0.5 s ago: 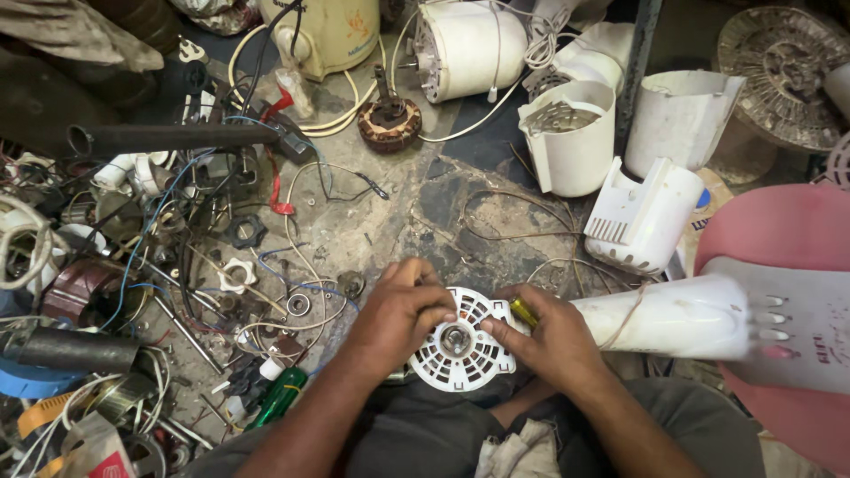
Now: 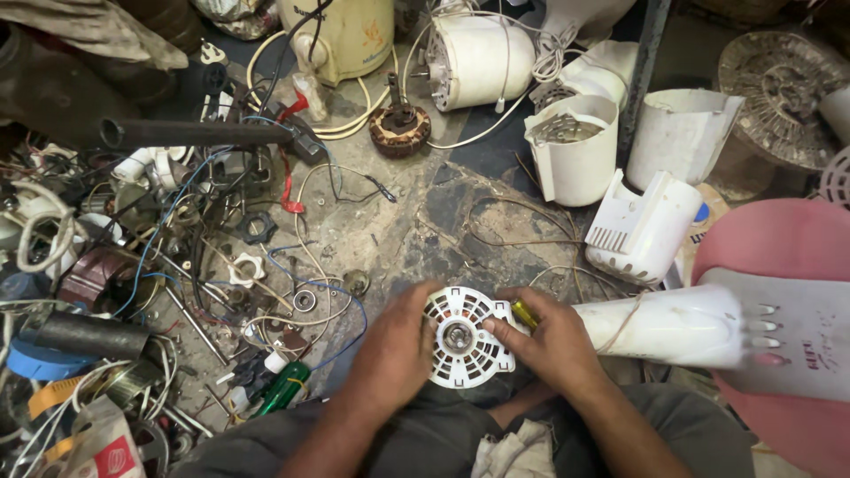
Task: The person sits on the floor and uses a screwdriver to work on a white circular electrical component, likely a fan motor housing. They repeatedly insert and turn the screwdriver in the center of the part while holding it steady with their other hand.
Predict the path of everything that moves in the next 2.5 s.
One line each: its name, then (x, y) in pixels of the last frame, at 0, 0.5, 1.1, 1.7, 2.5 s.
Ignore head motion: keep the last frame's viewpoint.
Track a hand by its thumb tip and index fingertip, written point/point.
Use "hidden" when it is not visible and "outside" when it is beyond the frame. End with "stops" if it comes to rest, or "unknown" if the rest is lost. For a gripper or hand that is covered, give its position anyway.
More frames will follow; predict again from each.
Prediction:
yellow-handled screwdriver: (523, 313) (566, 272) (485, 300) (460, 303) (443, 310)
left hand: (428, 324)/(435, 283) (476, 360)/(440, 307) (468, 358)/(437, 311) (465, 357)/(435, 309) (464, 360)/(415, 292)
right hand: (487, 326)/(499, 298) (587, 266)/(578, 256) (487, 309)/(488, 275) (465, 314)/(451, 259) (446, 324)/(429, 271)

